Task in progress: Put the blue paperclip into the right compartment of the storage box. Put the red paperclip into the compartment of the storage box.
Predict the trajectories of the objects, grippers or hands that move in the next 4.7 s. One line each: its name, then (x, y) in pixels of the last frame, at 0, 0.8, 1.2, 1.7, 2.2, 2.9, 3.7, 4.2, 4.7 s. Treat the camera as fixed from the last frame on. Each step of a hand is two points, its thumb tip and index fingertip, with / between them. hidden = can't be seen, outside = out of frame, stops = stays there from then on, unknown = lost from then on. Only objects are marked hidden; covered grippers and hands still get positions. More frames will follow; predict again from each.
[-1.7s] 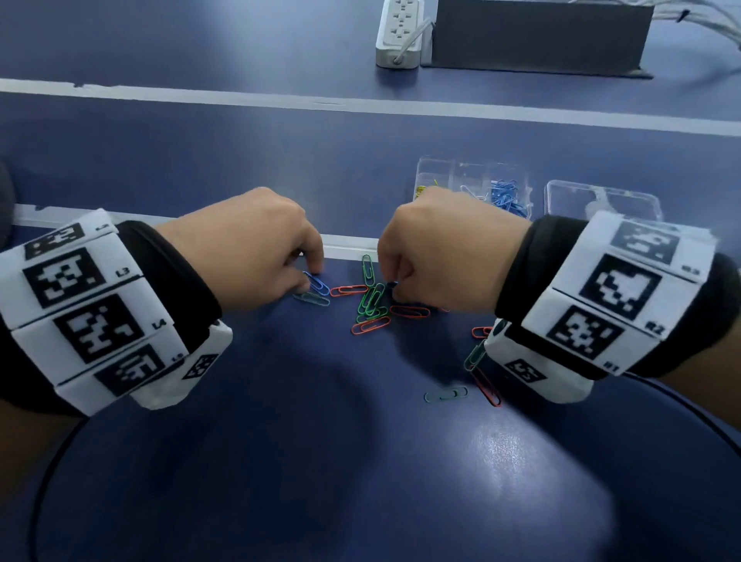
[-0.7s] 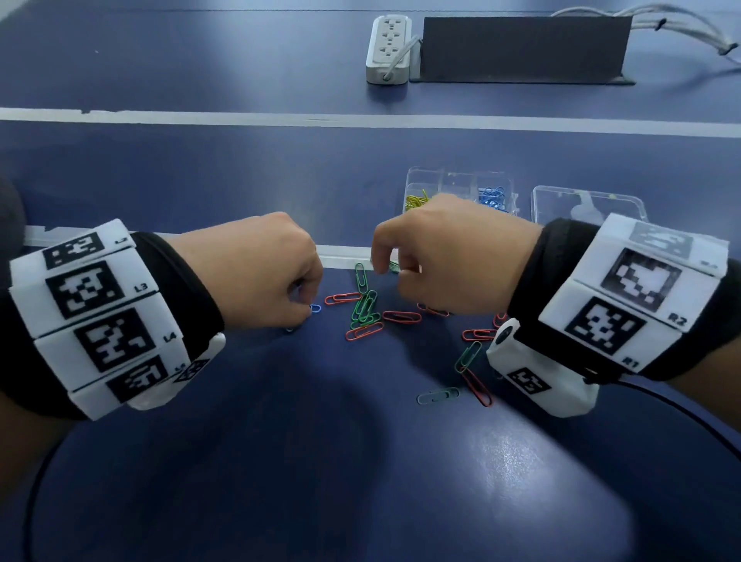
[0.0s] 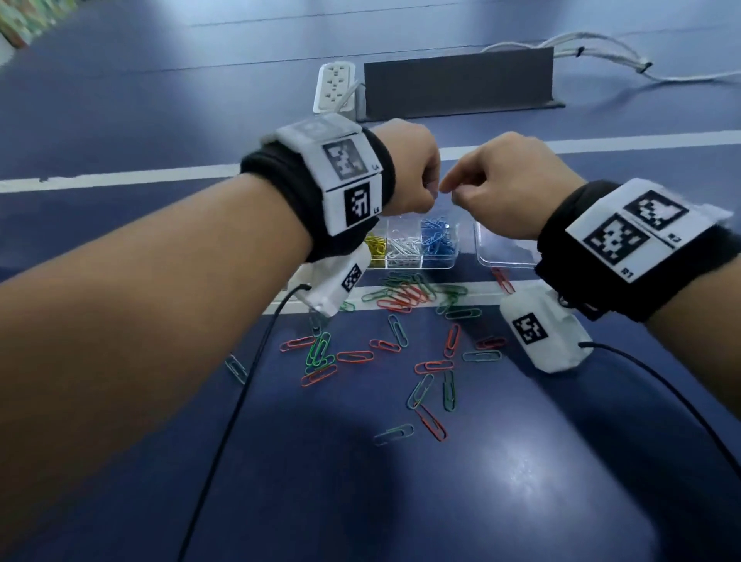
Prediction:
bunch of red paperclips: (404, 298) (404, 298) (404, 298) (404, 298) (404, 298) (396, 298) (402, 300) (428, 280) (479, 282)
left hand: (429, 193)/(434, 197) (425, 191)/(424, 194) (422, 231)/(401, 211) (444, 193)/(429, 203) (466, 205)/(451, 198) (378, 295)/(381, 286) (374, 291)/(366, 294) (386, 283)/(391, 298) (402, 298)/(392, 304)
right hand: (461, 182)/(435, 189) (480, 200)/(454, 195) (472, 213)/(451, 209) (494, 237)/(488, 254) (491, 274)/(484, 272) (428, 283)/(398, 286) (424, 297)/(426, 307) (440, 309)/(438, 307) (493, 278)/(484, 283)

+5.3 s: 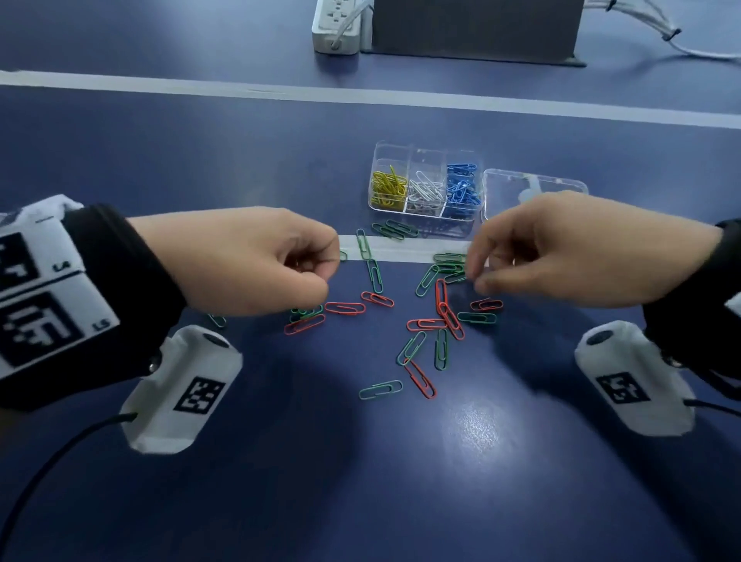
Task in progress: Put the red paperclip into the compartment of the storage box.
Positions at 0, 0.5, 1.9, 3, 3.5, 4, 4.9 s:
red paperclip: (282, 289) (282, 289) (282, 289) (282, 289) (282, 289) (282, 289) (298, 288)
left hand: (322, 290)/(319, 290) (320, 323)/(302, 322) (359, 288)/(335, 290) unknown
right hand: (474, 286)/(470, 283) (484, 292)/(457, 282) (452, 242)/(436, 267) (437, 85)/(444, 113) (451, 110)/(449, 121) (439, 91)/(422, 110) (357, 298)/(363, 295)

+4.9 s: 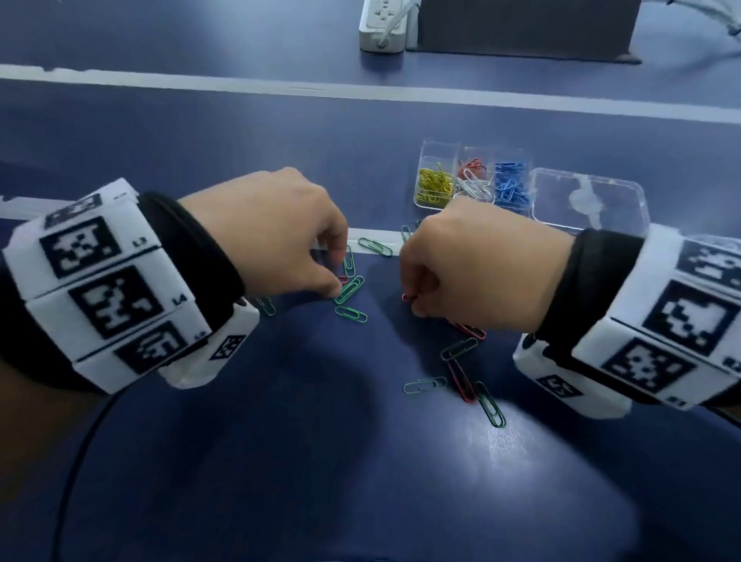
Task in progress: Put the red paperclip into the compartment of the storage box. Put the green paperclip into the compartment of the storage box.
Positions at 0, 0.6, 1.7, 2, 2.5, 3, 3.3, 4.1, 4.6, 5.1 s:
red paperclip: (470, 330) (470, 330) (463, 324) (458, 320) (468, 320) hidden hidden hidden hidden hidden
left hand: (353, 285)/(338, 268) (390, 278)/(409, 268) (433, 288)/(460, 290) (443, 186)/(474, 201) (472, 119)/(490, 137) (481, 104)/(506, 112) (360, 161)/(375, 141) (337, 203)/(340, 182) (369, 262)/(387, 252) (343, 270)/(359, 259)
right hand: (405, 292)/(408, 290) (512, 242)/(497, 263) (467, 315)/(452, 314) (474, 317)/(449, 311) (477, 316)/(459, 316) (485, 308)/(461, 311) (493, 162)/(481, 163) (466, 173)/(438, 186) (401, 231)/(389, 227) (417, 227)/(405, 246)

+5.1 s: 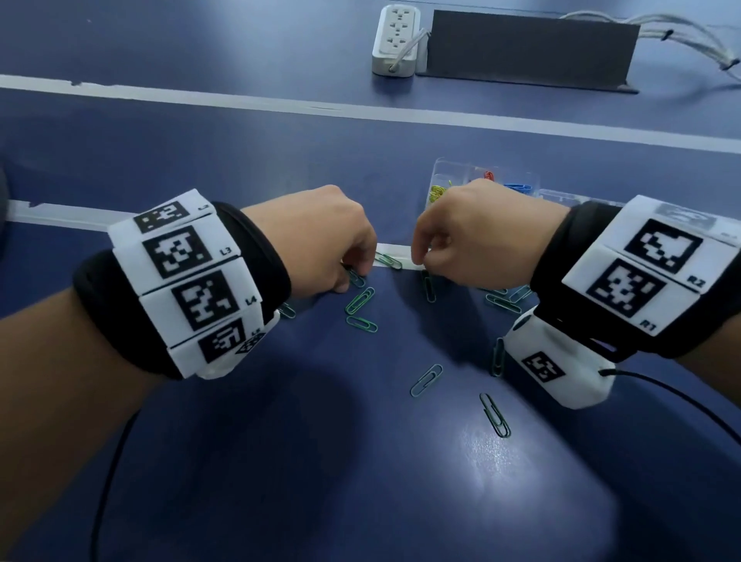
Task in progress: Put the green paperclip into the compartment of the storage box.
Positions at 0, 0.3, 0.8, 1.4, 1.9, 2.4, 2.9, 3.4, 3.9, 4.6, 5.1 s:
green paperclip: (287, 311) (287, 311) (287, 311) (287, 311) (286, 313) (292, 273) hidden hidden hidden hidden hidden
green paperclip: (360, 300) (360, 300) (360, 300) (360, 300) (360, 300) (360, 300) (360, 300) (360, 300) (360, 300) (361, 326) hidden
left hand: (353, 281)/(368, 271) (346, 259)/(371, 262) (386, 302)/(356, 289) (312, 267)/(331, 284) (297, 318)/(306, 298) (286, 283)/(306, 291) (435, 156)/(440, 169) (467, 141)/(492, 139) (442, 156)/(449, 166) (371, 325)/(351, 314) (360, 315)/(360, 304)
right hand: (426, 242)/(413, 260) (412, 278)/(404, 275) (375, 252)/(376, 249) (371, 259)/(357, 268) (333, 322)/(315, 305) (417, 200)/(394, 210) (448, 144)/(443, 158) (511, 115)/(473, 124) (499, 199)/(480, 216) (444, 225)/(423, 233) (480, 229)/(453, 245)

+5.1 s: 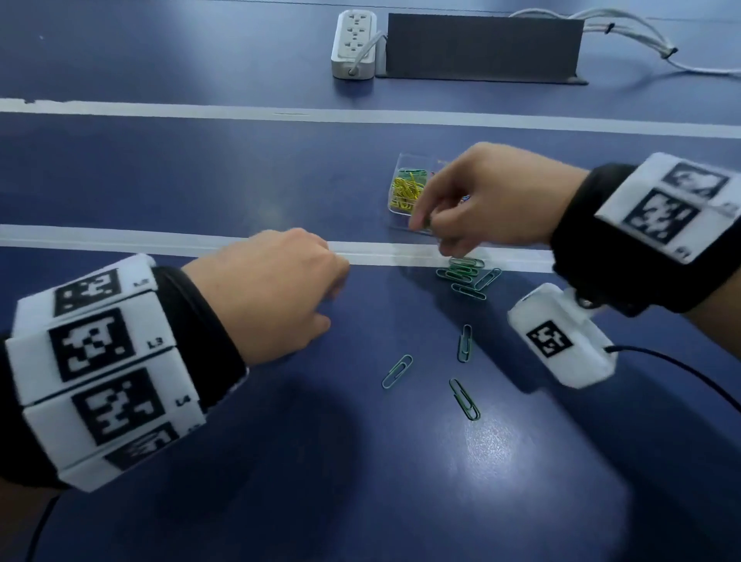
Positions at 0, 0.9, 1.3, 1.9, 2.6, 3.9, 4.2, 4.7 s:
left hand: (328, 312)/(328, 303) (274, 285)/(286, 255) (273, 273)/(271, 272) (436, 361)/(393, 343) (376, 324)/(396, 325) (412, 160)/(428, 129) (420, 153)/(418, 84) (397, 137)/(400, 80)
right hand: (438, 220)/(414, 238) (457, 266)/(429, 271) (466, 259)/(464, 280) (481, 288)/(476, 289) (477, 297)/(467, 286) (448, 140)/(428, 139) (417, 148)/(407, 115) (412, 120)/(396, 103)

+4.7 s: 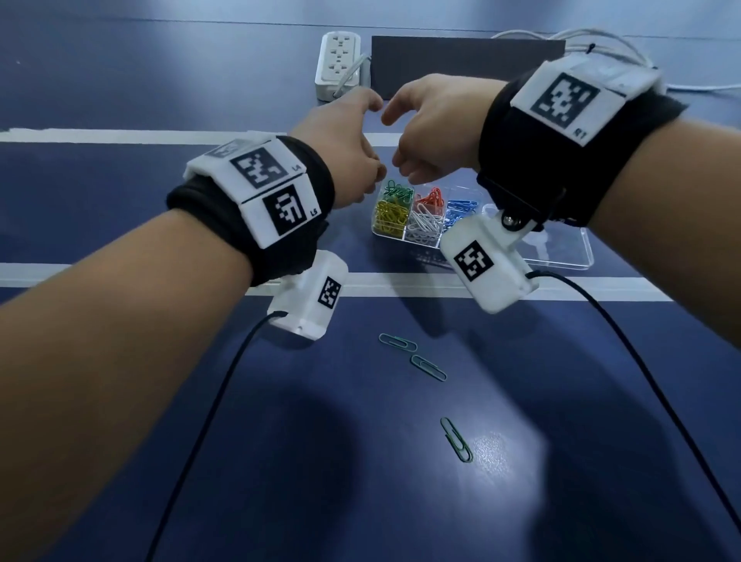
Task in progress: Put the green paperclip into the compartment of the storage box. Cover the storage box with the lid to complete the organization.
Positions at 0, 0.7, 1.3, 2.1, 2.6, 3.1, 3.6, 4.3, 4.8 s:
clear plastic lid: (550, 242) (550, 242) (550, 242) (550, 242) (550, 242) (537, 236) (448, 180) (415, 249) (408, 256)
clear compartment storage box: (426, 213) (426, 213) (426, 213) (426, 213) (426, 217) (424, 222) (423, 225) (422, 245) (417, 247)
green paperclip: (428, 367) (428, 367) (413, 372) hidden hidden hidden hidden hidden hidden
left hand: (382, 166)/(383, 108) (396, 343)/(394, 333) (377, 235)/(371, 242) (384, 198)/(392, 151) (388, 239)/(384, 184) (391, 255)/(383, 194) (388, 261)/(381, 196) (395, 277)/(384, 205) (395, 248)/(388, 198)
right hand: (397, 149)/(380, 131) (438, 442)/(437, 422) (428, 371)/(416, 372) (426, 212)/(411, 208) (401, 164)/(382, 160) (545, 266)/(515, 201) (471, 233)/(447, 164) (448, 264)/(419, 200) (433, 268)/(409, 200)

